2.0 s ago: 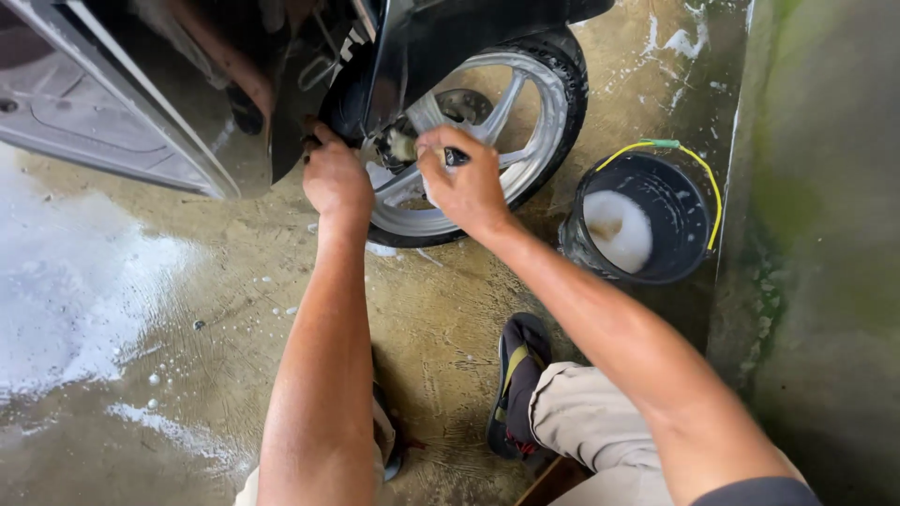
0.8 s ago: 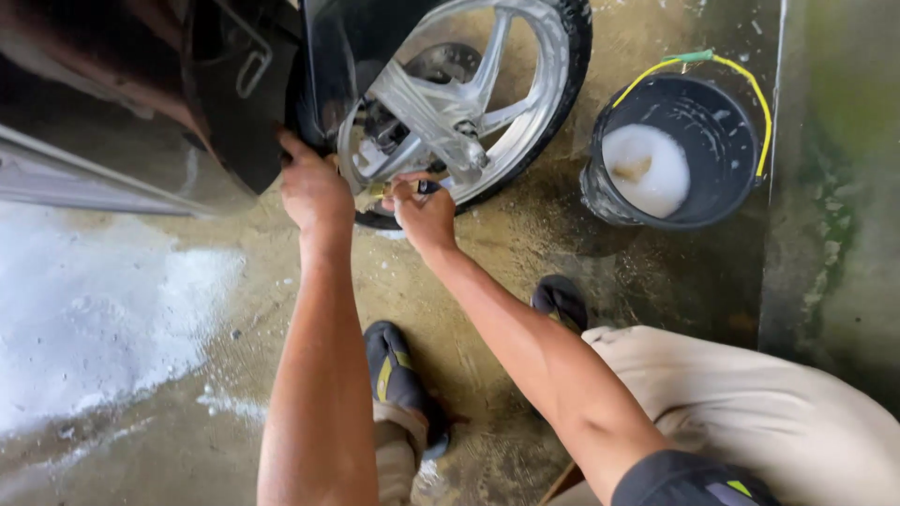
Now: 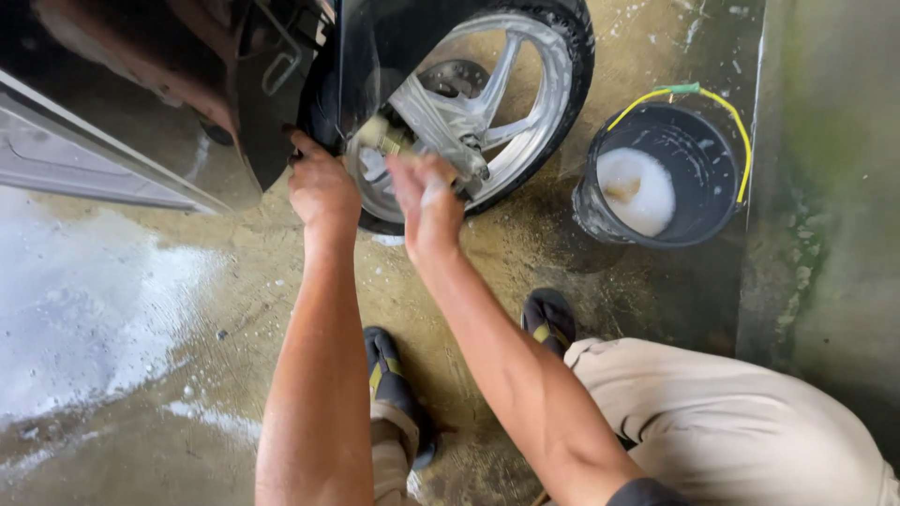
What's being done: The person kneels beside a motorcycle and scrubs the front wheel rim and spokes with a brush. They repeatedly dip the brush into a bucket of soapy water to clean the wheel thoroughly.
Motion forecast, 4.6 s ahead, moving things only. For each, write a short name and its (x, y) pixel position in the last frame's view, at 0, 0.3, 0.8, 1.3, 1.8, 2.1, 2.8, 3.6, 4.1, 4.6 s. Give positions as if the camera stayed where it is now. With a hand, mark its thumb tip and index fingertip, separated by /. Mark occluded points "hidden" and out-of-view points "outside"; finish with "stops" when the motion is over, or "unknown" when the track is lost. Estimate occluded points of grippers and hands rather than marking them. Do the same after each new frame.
small brush with black-tipped handle: (408, 155) (414, 165) (410, 214) (453, 214) (447, 215) (428, 210) (410, 176) (414, 203) (428, 220) (416, 195)
right hand: (425, 163)/(420, 162) (413, 162)/(416, 158) (405, 203)/(399, 199) (438, 216)/(437, 208) (442, 218)/(440, 208) (423, 206)/(421, 201) (424, 181)/(417, 171) (416, 195)/(420, 191) (422, 215)/(418, 207) (415, 197)/(415, 187)

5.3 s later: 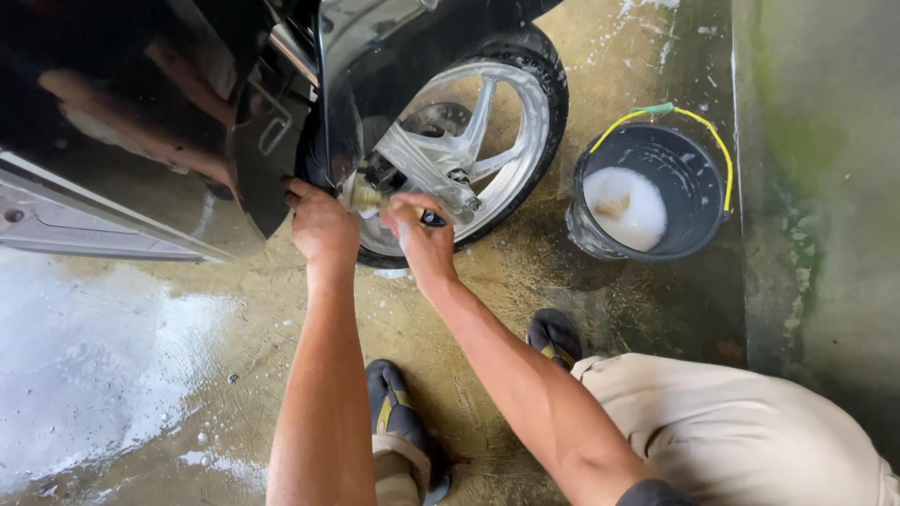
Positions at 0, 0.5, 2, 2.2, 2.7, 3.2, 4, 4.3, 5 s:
small brush with black-tipped handle: (394, 208) (405, 201) (462, 147) (479, 157) (467, 160) (484, 138) (479, 140) (470, 138) (460, 126)
left hand: (333, 206)/(286, 183) (330, 203)/(288, 150) (419, 177)/(379, 162) (429, 185)/(406, 184) (437, 201)/(427, 195) (441, 201)/(427, 185) (438, 194)/(423, 184) (438, 196)/(425, 190) (392, 173)/(388, 170)
right hand: (396, 199)/(398, 191) (399, 193)/(397, 184) (458, 152)/(455, 151) (466, 161)/(465, 164) (454, 153)/(458, 150) (466, 146)/(463, 144) (465, 151)/(467, 155) (462, 154)/(473, 152) (464, 116)/(453, 111)

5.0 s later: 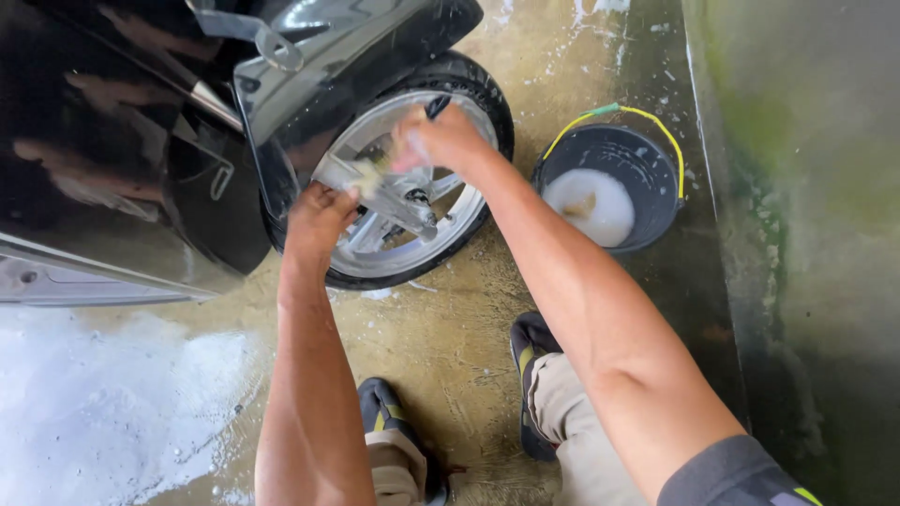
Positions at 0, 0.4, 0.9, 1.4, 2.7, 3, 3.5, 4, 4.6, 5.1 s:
small brush with black-tipped handle: (401, 143) (388, 145) (423, 164) (423, 170) (426, 159) (420, 167) (399, 151) (400, 150) (411, 146) (413, 149)
left hand: (351, 193)/(350, 191) (322, 180)/(309, 169) (325, 171)/(309, 160) (328, 173)/(312, 161) (334, 172)/(306, 157) (333, 172)/(306, 155) (333, 169)/(305, 153) (334, 170)/(305, 153) (331, 171)/(304, 160) (333, 169)/(301, 153)
right hand: (401, 135)/(393, 131) (399, 141)/(394, 137) (417, 159)/(415, 158) (418, 170)/(422, 171) (426, 161)/(422, 162) (412, 169)/(404, 168) (395, 153)/(391, 145) (396, 147)/(393, 140) (408, 147)/(407, 143) (406, 147)/(415, 154)

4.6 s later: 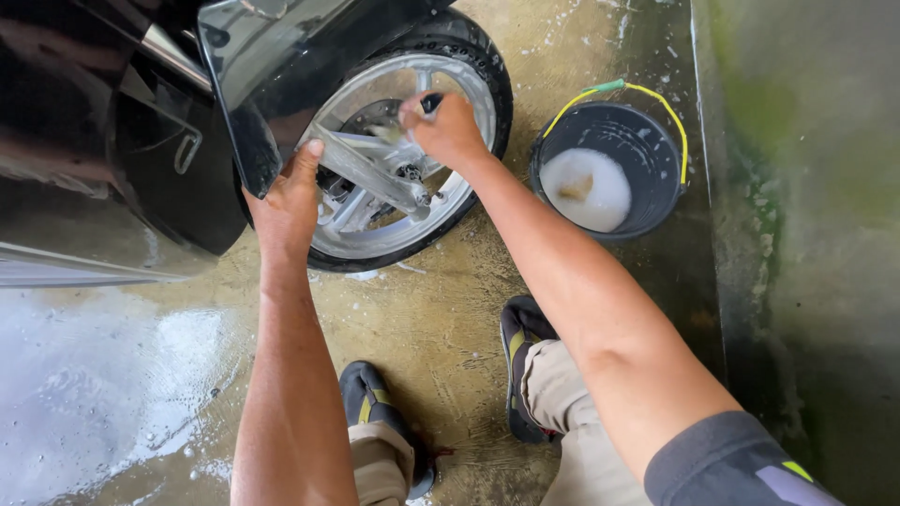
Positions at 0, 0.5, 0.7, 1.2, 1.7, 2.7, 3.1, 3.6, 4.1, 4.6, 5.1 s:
small brush with black-tipped handle: (409, 118) (411, 122) (378, 96) (376, 103) (413, 93) (405, 103) (362, 151) (406, 107) (481, 90) (449, 104) (390, 103)
left hand: (320, 145)/(290, 131) (322, 143)/(286, 123) (319, 146)/(284, 124) (316, 143)/(283, 124) (310, 140)/(290, 138) (329, 145)/(281, 133) (337, 141)/(290, 127) (334, 145)/(289, 132) (345, 151)/(295, 143) (326, 148)/(308, 152) (350, 153)/(313, 153)
right hand: (406, 120)/(404, 114) (403, 120)/(413, 128) (362, 105)/(362, 104) (371, 111)/(367, 108) (435, 116)/(408, 114) (405, 132)/(400, 121) (371, 176)/(359, 164) (419, 148)/(407, 126) (477, 131)/(472, 118) (446, 114)/(435, 113) (381, 108)/(370, 92)

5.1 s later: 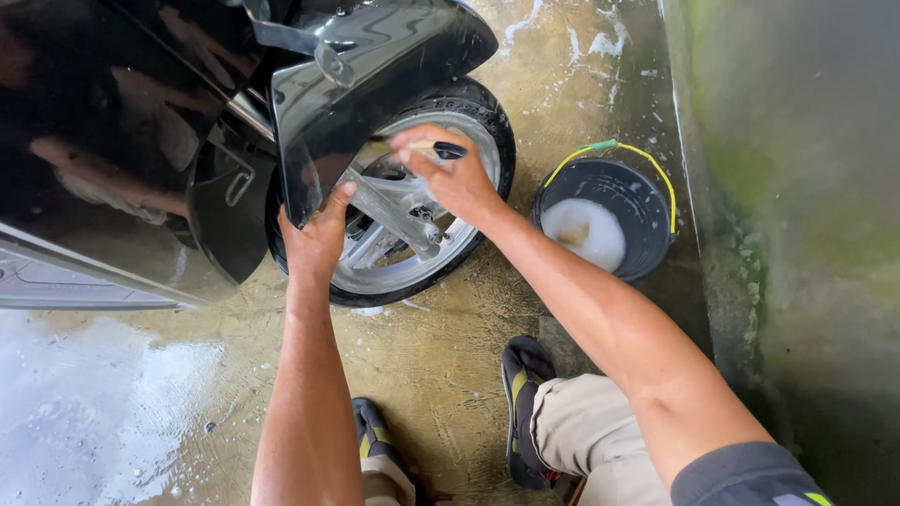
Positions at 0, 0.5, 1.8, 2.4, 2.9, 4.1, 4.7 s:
small brush with black-tipped handle: (412, 146) (435, 130) (441, 188) (439, 178) (427, 189) stops
left hand: (371, 189)/(337, 188) (357, 193)/(328, 182) (365, 187)/(346, 194) (370, 190)/(353, 212) (379, 197)/(365, 226) (389, 209)/(368, 216) (388, 210)/(370, 234)
right hand: (404, 151)/(395, 137) (418, 141)/(413, 128) (432, 195)/(429, 198) (430, 182)/(425, 183) (424, 192)/(420, 193) stops

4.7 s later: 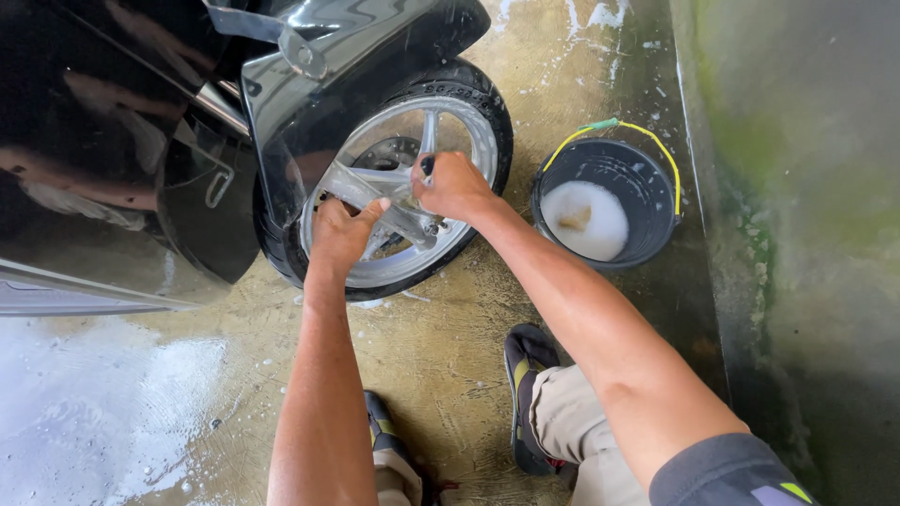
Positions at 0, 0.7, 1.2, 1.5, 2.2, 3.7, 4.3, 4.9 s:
small brush with black-tipped handle: (425, 180) (421, 165) (433, 181) (438, 180) (451, 179) (476, 215) (487, 200) (462, 148)
motorcycle front wheel with silver spokes: (390, 183) (390, 183) (390, 183) (390, 183) (397, 176) (410, 184) (422, 183) (424, 194)
left hand: (383, 204)/(364, 229) (391, 211)/(373, 215) (395, 213)/(370, 206) (389, 216)/(344, 191) (368, 158)/(373, 179) (364, 201)/(367, 208) (338, 193)/(354, 200) (345, 187)/(362, 192)
right hand: (416, 187)/(414, 187) (417, 173)/(415, 172) (422, 169)/(422, 171) (436, 175)/(442, 181) (437, 150)/(437, 161) (466, 168)/(462, 180) (469, 158)/(478, 167) (445, 147)/(455, 132)

